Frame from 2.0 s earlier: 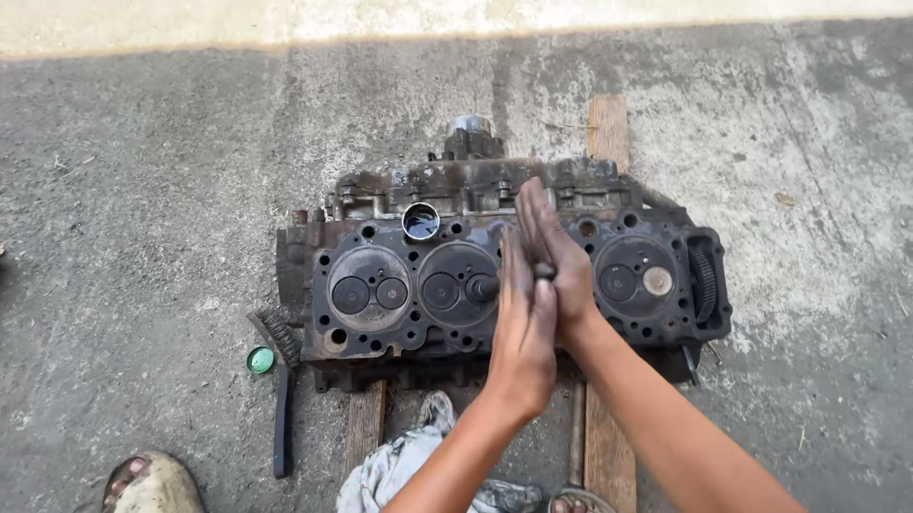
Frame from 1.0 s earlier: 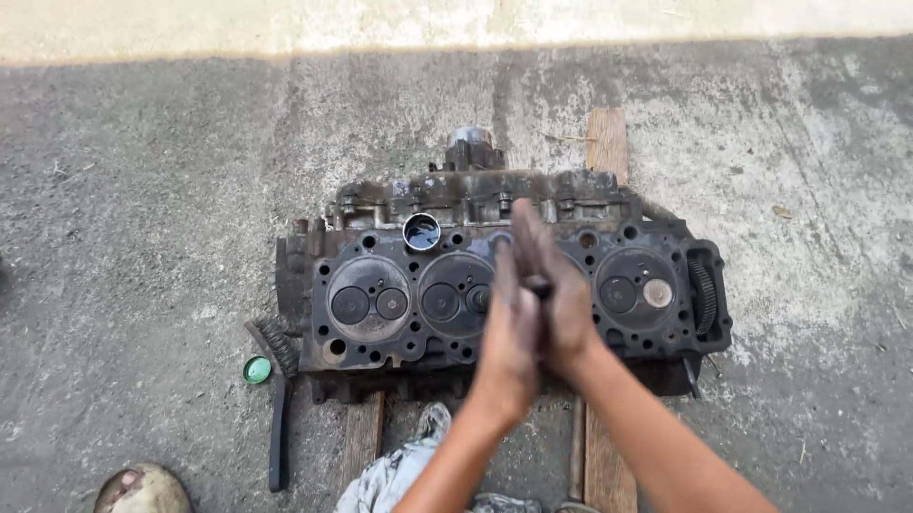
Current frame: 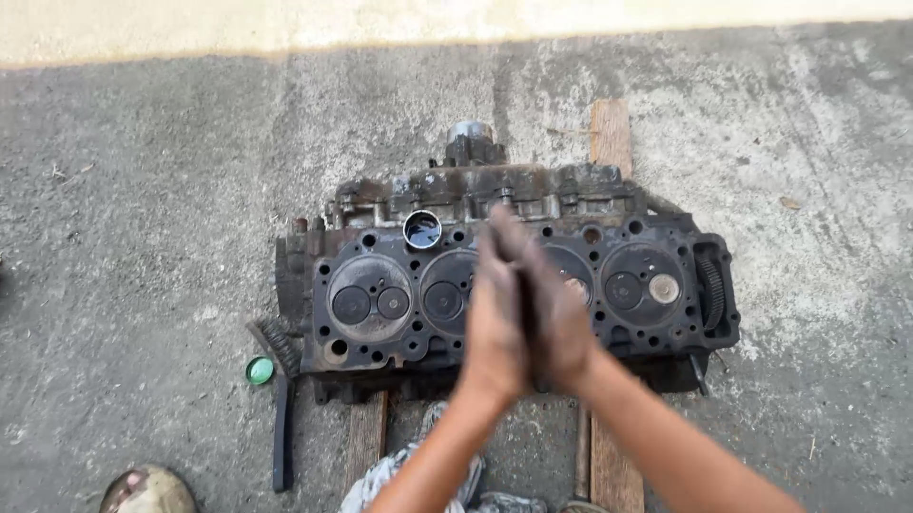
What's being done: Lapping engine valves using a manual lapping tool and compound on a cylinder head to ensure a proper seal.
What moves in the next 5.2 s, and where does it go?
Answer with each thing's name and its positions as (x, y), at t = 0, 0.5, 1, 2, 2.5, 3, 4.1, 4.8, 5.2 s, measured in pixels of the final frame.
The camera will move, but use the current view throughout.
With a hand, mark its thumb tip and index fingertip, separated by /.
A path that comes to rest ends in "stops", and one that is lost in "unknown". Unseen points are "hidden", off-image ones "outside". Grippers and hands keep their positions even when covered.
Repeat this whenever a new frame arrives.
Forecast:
black valve lapping stick with suction cup: (509, 273) (508, 267) (475, 276) (495, 286) (495, 286) (489, 296) hidden hidden (499, 285)
small round tin of lapping compound: (422, 229) (422, 229) (422, 229) (422, 229) (396, 223) (386, 224) stops
left hand: (504, 253)/(492, 210) (514, 258)/(495, 206) (445, 240)/(449, 203) (437, 247)/(417, 207) (400, 255)/(387, 203) (451, 235)/(453, 164) (500, 257)/(493, 218) (495, 237)/(485, 192) (514, 283)/(495, 237)
right hand: (514, 247)/(494, 201) (506, 216)/(482, 188) (494, 284)/(475, 236) (575, 215)/(539, 187) (584, 251)/(550, 232) (506, 286)/(495, 232) (496, 263)/(479, 215) (518, 223)/(501, 194) (517, 218)/(493, 200)

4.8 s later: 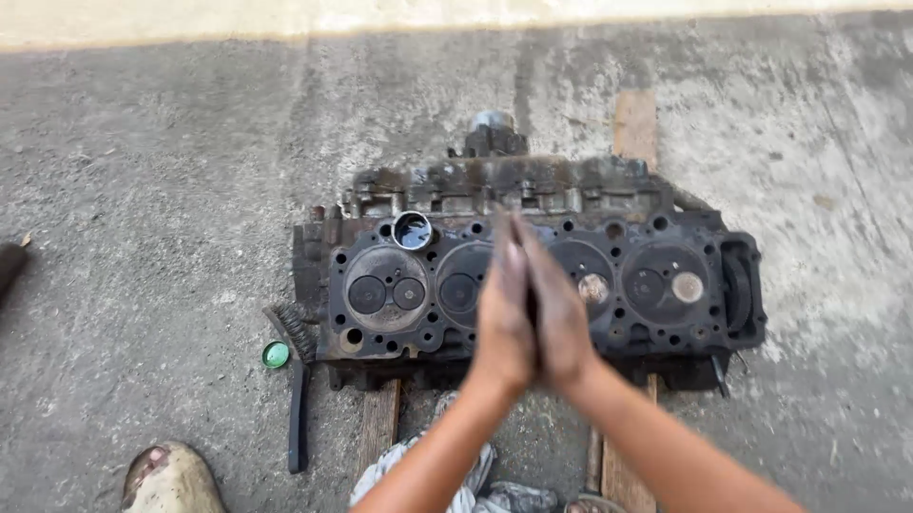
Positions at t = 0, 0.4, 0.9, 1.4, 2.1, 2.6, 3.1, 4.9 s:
black valve lapping stick with suction cup: hidden (516, 296) (498, 297) (528, 291) (512, 303) (529, 286) (518, 284) (471, 303)
left hand: (514, 249)/(503, 202) (533, 296)/(513, 247) (471, 238)/(456, 206) (521, 276)/(512, 223) (515, 360)/(497, 306) (435, 464)/(386, 431) (435, 466)/(388, 433) (418, 232)/(418, 191)
right hand: (537, 233)/(518, 203) (536, 229)/(511, 210) (514, 288)/(498, 243) (554, 221)/(526, 192) (605, 187)/(538, 167) (543, 306)/(543, 269) (514, 303)/(519, 264) (492, 327)/(483, 264)

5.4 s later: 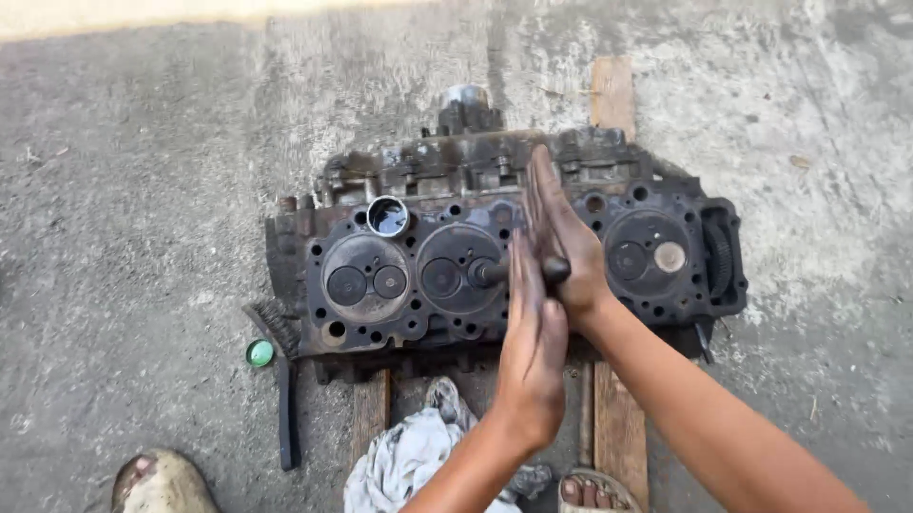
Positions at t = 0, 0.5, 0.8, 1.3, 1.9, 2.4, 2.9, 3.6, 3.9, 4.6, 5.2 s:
black valve lapping stick with suction cup: (522, 271) (473, 265) (488, 288) (519, 265) (502, 255) (506, 248) (500, 271) (504, 259) (509, 257) (486, 256) (483, 260)
left hand: (559, 300)/(527, 238) (487, 271)/(485, 198) (455, 261)/(473, 208) (525, 278)/(516, 207) (480, 245)/(490, 202) (479, 225)/(487, 179) (466, 369)/(480, 337) (427, 436)/(379, 422) (425, 438)/(377, 423) (446, 174)/(443, 132) (497, 203)/(514, 180)
right hand: (542, 245)/(535, 155) (544, 233)/(515, 174) (558, 201)/(525, 158) (546, 209)/(500, 180) (516, 228)/(496, 192) (531, 207)/(510, 174) (554, 268)/(508, 221) (500, 277)/(493, 239) (498, 276)/(505, 257) (498, 243)/(475, 178) (507, 202)/(493, 159)

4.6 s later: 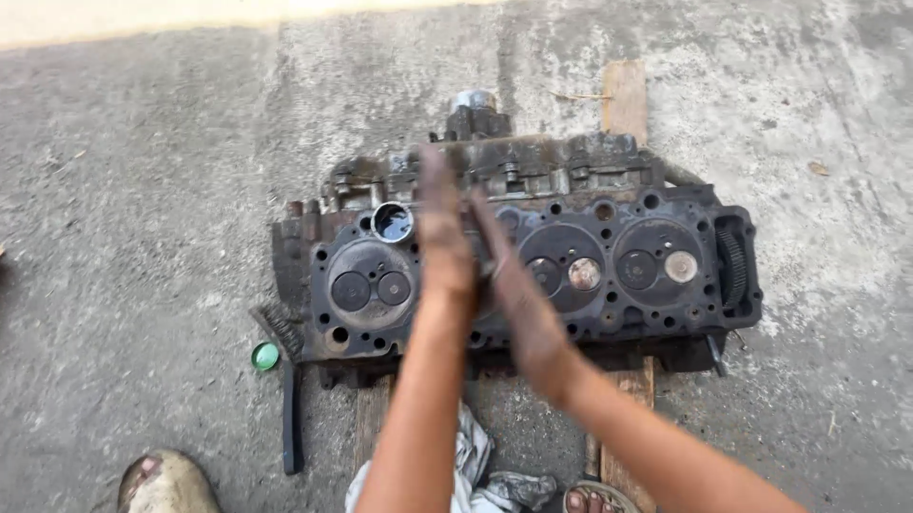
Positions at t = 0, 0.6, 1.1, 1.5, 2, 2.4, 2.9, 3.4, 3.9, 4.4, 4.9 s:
black valve lapping stick with suction cup: (486, 269) (483, 273) (481, 276) (479, 279) (453, 269) (430, 260) (444, 260) (450, 258) (456, 256) (429, 254) (465, 257)
left hand: (447, 185)/(443, 143) (497, 216)/(514, 192) (472, 200)/(510, 180) (523, 214)/(506, 180) (467, 162)/(464, 135) (453, 188)/(470, 147) (467, 191)/(505, 146) (455, 145)/(456, 105) (483, 220)/(499, 170) (452, 142)/(483, 115) (503, 219)/(510, 168)
right hand: (498, 259)/(475, 191) (507, 215)/(493, 171) (502, 215)/(485, 197) (530, 160)/(514, 143) (505, 239)/(470, 205) (488, 193)/(462, 155) (522, 184)/(500, 153) (510, 224)/(465, 200) (531, 154)/(531, 140) (513, 229)/(465, 207) (536, 166)/(535, 150)

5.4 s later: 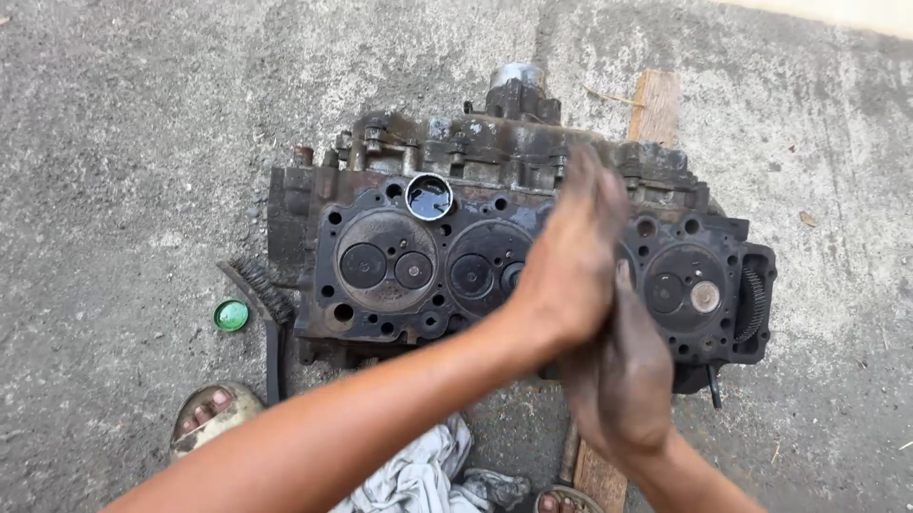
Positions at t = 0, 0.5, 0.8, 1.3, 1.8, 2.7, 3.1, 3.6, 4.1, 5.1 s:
black valve lapping stick with suction cup: (516, 278) (546, 271) (529, 275) (524, 279) (527, 276) (508, 270) (527, 275) (523, 280) (530, 283) (541, 283)
left hand: (612, 173)/(589, 134) (653, 252)/(619, 182) (612, 234)/(595, 181) (617, 215)/(579, 170) (612, 235)/(592, 181) (572, 185)/(548, 141) (609, 233)/(576, 177) (619, 230)/(588, 179) (613, 238)/(579, 181) (613, 281)/(588, 214)
right hand: (617, 274)/(564, 233) (654, 204)/(616, 172) (650, 229)/(593, 199) (633, 271)/(590, 215) (623, 274)/(563, 233) (610, 280)/(555, 235) (632, 253)/(586, 225) (640, 282)/(598, 233) (621, 275)/(566, 237) (624, 262)/(590, 208)

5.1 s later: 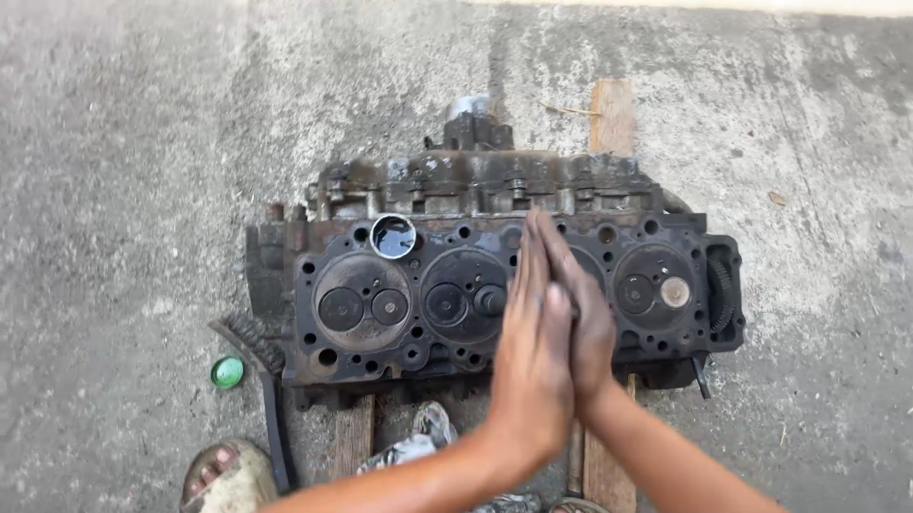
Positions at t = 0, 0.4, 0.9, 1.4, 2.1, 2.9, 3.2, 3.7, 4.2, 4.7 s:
black valve lapping stick with suction cup: (499, 301) (539, 300) (513, 316) (541, 303) (510, 299) hidden hidden hidden hidden hidden
left hand: (553, 293)/(534, 227) (557, 302)/(535, 249) (500, 239)/(485, 195) (571, 315)/(530, 256) (571, 287)/(550, 230) (537, 265)/(506, 209) (519, 245)/(484, 191) (564, 272)/(538, 225) (548, 257)/(517, 204) (534, 251)/(508, 204)
right hand: (576, 268)/(540, 219) (565, 259)/(538, 205) (538, 315)/(514, 262) (572, 248)/(547, 203) (564, 269)/(531, 218) (563, 272)/(537, 223) (563, 287)/(537, 237) (556, 299)/(523, 240) (534, 315)/(530, 264) (557, 297)/(506, 268)

